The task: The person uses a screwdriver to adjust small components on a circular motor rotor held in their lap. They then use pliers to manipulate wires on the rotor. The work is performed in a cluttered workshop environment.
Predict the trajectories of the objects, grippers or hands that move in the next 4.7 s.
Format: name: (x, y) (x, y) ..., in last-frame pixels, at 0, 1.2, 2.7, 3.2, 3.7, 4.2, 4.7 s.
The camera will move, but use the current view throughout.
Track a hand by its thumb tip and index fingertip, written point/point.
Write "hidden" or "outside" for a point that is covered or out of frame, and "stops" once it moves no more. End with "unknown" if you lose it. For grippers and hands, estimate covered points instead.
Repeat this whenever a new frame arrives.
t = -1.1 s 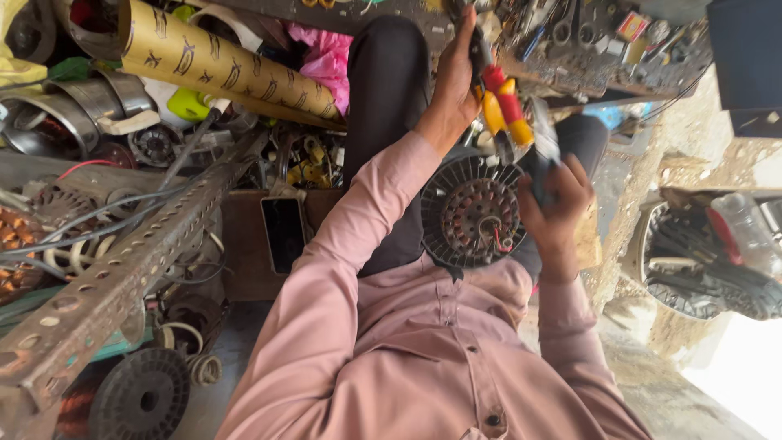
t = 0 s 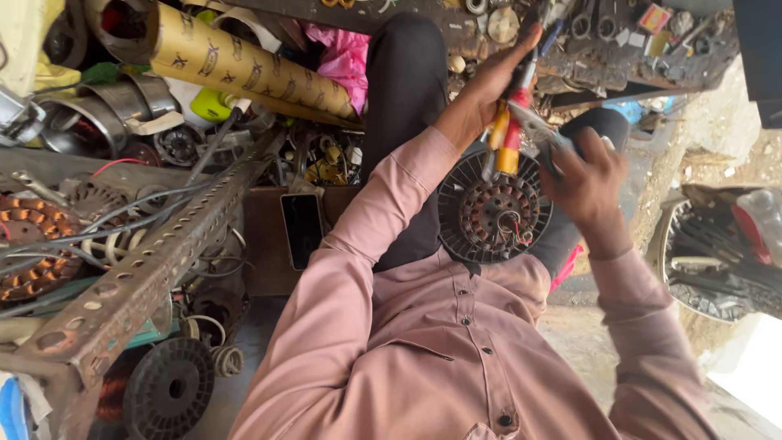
metal snips with red and yellow handles: (518, 88) (508, 86) (574, 168) (578, 242) (546, 272) (541, 272) (538, 268)
pliers with dark blue handles: (550, 139) (604, 72) (645, 30) hidden hidden hidden hidden
circular motor rotor with copper windings: (496, 211) (496, 211) (496, 211) (499, 212) (485, 197) stops
left hand: (532, 33)/(528, 62) (518, 28)/(518, 58) (583, 149)/(585, 108) (511, 267)/(556, 195) (514, 220)/(542, 184) (516, 216)/(545, 189) (509, 212)/(532, 184)
right hand: (547, 162)/(563, 167) (589, 119)/(606, 122) (555, 218)/(558, 192) (593, 301)/(580, 269) (577, 325)/(557, 294) (573, 317)/(554, 290) (542, 297)/(549, 294)

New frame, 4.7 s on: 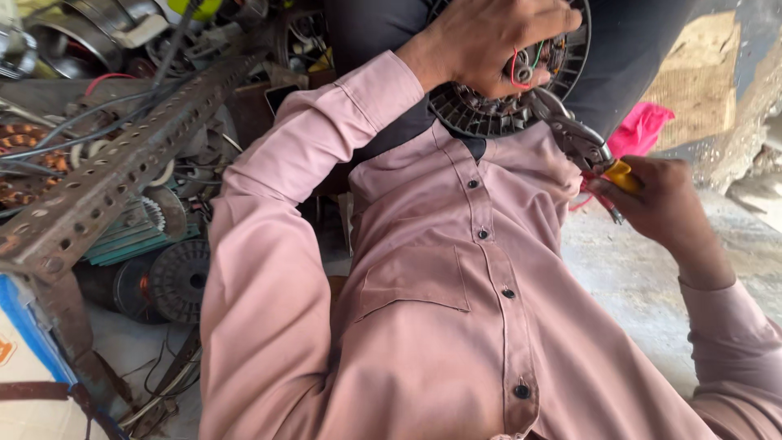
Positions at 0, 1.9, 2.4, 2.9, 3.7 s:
metal snips with red and yellow handles: (589, 150) (604, 155) (599, 142) (569, 149) (569, 146)
left hand: (536, 72)/(566, 21) (560, 104)/outside (557, 109)/outside (551, 93)/outside (543, 106)/(575, 1)
right hand: (592, 186)/(602, 182) (594, 184)/(613, 178) (600, 171)/(616, 173) (562, 169)/(566, 159) (581, 180)/(580, 173)

